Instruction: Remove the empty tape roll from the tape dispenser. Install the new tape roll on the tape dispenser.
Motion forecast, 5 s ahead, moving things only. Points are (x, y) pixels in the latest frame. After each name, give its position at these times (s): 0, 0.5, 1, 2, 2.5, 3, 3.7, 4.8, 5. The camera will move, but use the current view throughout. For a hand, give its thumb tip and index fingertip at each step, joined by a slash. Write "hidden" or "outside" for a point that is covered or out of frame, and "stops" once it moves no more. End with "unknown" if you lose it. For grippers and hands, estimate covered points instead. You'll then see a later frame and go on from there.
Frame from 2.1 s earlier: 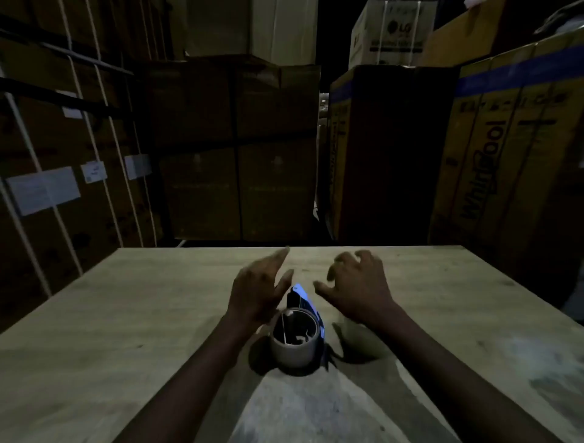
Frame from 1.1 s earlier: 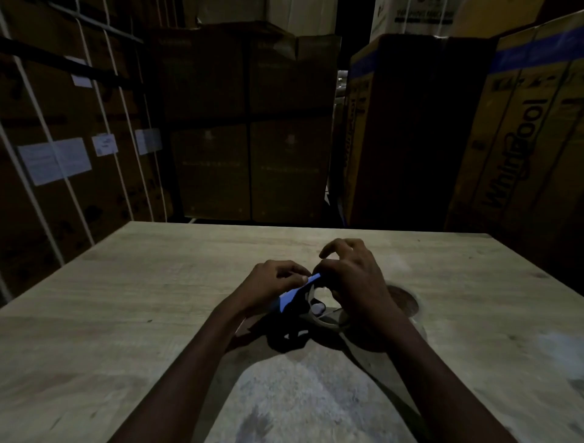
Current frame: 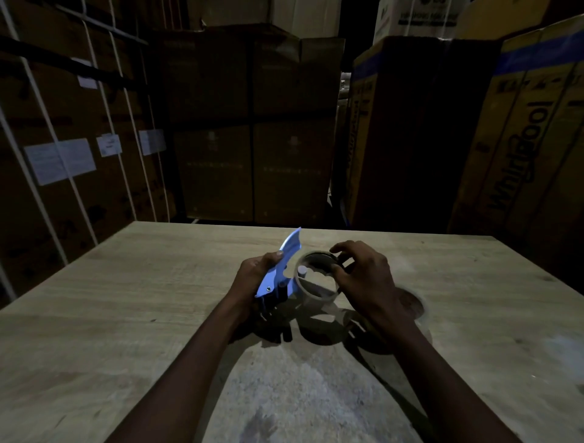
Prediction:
blue tape dispenser: (288, 281) (285, 283) (283, 284) (294, 294) (298, 301) (299, 303) (295, 302) (327, 302) (323, 301)
empty cardboard tape core: (318, 277) (315, 277) (313, 273) (357, 235) (347, 243) (334, 253) (317, 255) (327, 258) (327, 258)
full roll of clear tape: (407, 311) (407, 311) (407, 311) (407, 311) (407, 311) (407, 311) (407, 311) (396, 321) (397, 319)
left hand: (283, 254)/(288, 265) (286, 251)/(287, 264) (281, 254)/(280, 268) (285, 268)/(276, 289) (291, 274)/(280, 296) (291, 276)/(284, 295) (289, 276)/(287, 291) (341, 312)/(326, 274) (324, 330)/(323, 275)
right hand: (329, 266)/(332, 250) (299, 300)/(311, 243) (300, 295)/(314, 239) (376, 233)/(355, 238) (339, 255)/(381, 212) (325, 273)/(350, 220) (308, 258)/(319, 242) (372, 313)/(380, 301) (374, 312)/(380, 303)

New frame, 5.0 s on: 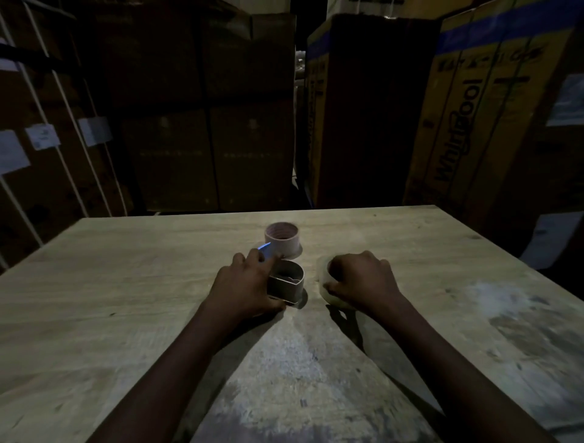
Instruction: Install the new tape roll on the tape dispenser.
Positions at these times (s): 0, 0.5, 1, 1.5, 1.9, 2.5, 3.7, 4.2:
blue tape dispenser: (276, 274) (276, 271) (249, 273) stops
full roll of clear tape: (339, 281) (338, 281) (341, 279) (320, 236) (274, 238) (284, 241) (281, 264) (282, 265)
left hand: (283, 302)/(280, 253) (290, 274)/(288, 240) (320, 256)/(321, 259) (305, 236)/(301, 234) (238, 242)/(236, 243) (229, 257)/(222, 246) (224, 286)/(224, 262) (224, 284)/(223, 264)
right hand: (326, 280)/(332, 272) (322, 280)/(331, 270) (323, 275)/(338, 278) (332, 242)/(322, 225) (311, 244)/(292, 230) (306, 247)/(294, 235) (295, 268)/(286, 256) (296, 273)/(288, 261)

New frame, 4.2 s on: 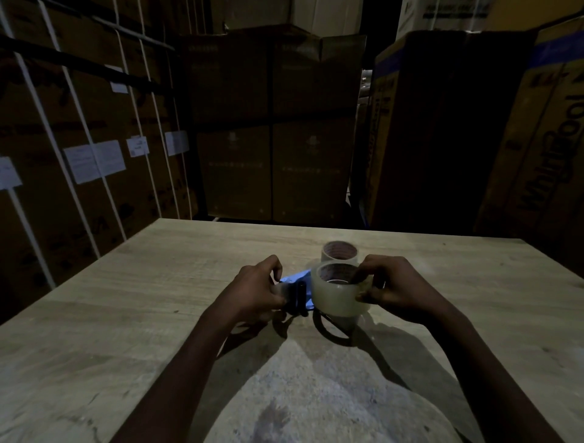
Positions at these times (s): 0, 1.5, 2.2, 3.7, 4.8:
full roll of clear tape: (340, 288) (340, 301) (332, 295) (343, 304) (344, 304)
left hand: (279, 298)/(281, 279) (269, 310)/(268, 288) (271, 303)/(277, 286) (287, 293)/(288, 299) (288, 284)/(288, 288)
right hand: (357, 299)/(349, 286) (343, 277)/(333, 265) (307, 308)/(322, 294) (313, 289)/(340, 284) (313, 288)/(342, 288)

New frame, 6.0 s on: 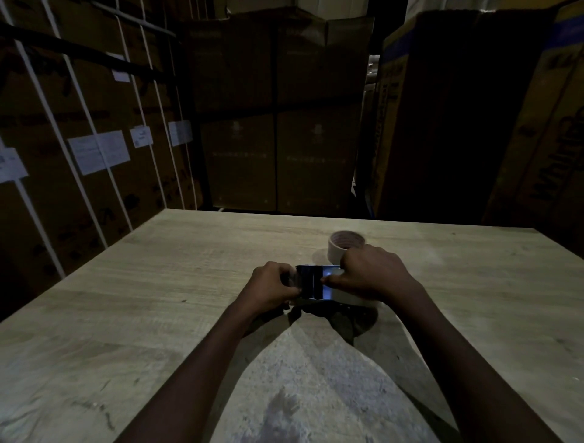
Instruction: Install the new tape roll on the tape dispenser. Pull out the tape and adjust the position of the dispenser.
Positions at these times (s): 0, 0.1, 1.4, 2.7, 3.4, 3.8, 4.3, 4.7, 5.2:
blue tape dispenser: (327, 283) (326, 283) (328, 283) (328, 283) (321, 278) (321, 273) (316, 255) (319, 253) (317, 248)
full roll of clear tape: (353, 294) (353, 294) (355, 295) (356, 296) (353, 298) (350, 298) (332, 294) (316, 286) (311, 273)
left hand: (296, 289)/(298, 285) (295, 282)/(297, 282) (297, 292)/(302, 292) (304, 287)/(304, 269) (315, 282)/(303, 258) (316, 279)/(302, 244) (308, 260)/(288, 224) (298, 244)/(286, 222) (296, 241)/(300, 224)
right hand: (321, 278)/(352, 278) (321, 278)/(351, 277) (324, 277)/(352, 277) (326, 276)/(357, 281) (330, 264)/(342, 275) (340, 280)/(339, 269) (333, 265)/(318, 268) (321, 257)/(316, 262) (306, 276)/(329, 246)

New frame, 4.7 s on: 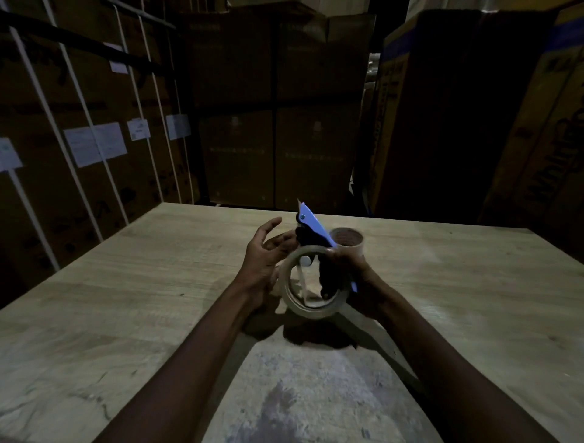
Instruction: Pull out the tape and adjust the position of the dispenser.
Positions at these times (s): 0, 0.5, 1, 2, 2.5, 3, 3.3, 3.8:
blue tape dispenser: (318, 248) (316, 244) (311, 249) (309, 245) (314, 243) (325, 274) (324, 279) (330, 286)
full roll of clear tape: (315, 281) (310, 269) (312, 274) (315, 287) (330, 279) (357, 262) (357, 264) hidden
left hand: (298, 239)/(286, 218) (296, 236)/(300, 219) (295, 238)/(303, 213) (281, 230)/(279, 232) (293, 234)/(274, 232) (305, 276)/(278, 242) (304, 280)/(280, 242) (302, 267)/(289, 229)
right hand: (320, 253)/(315, 257) (305, 271)/(328, 242) (306, 276)/(322, 245) (302, 261)/(322, 260) (308, 262)/(331, 246) (321, 296)/(349, 278) (326, 303)/(345, 281) (341, 263)/(354, 261)

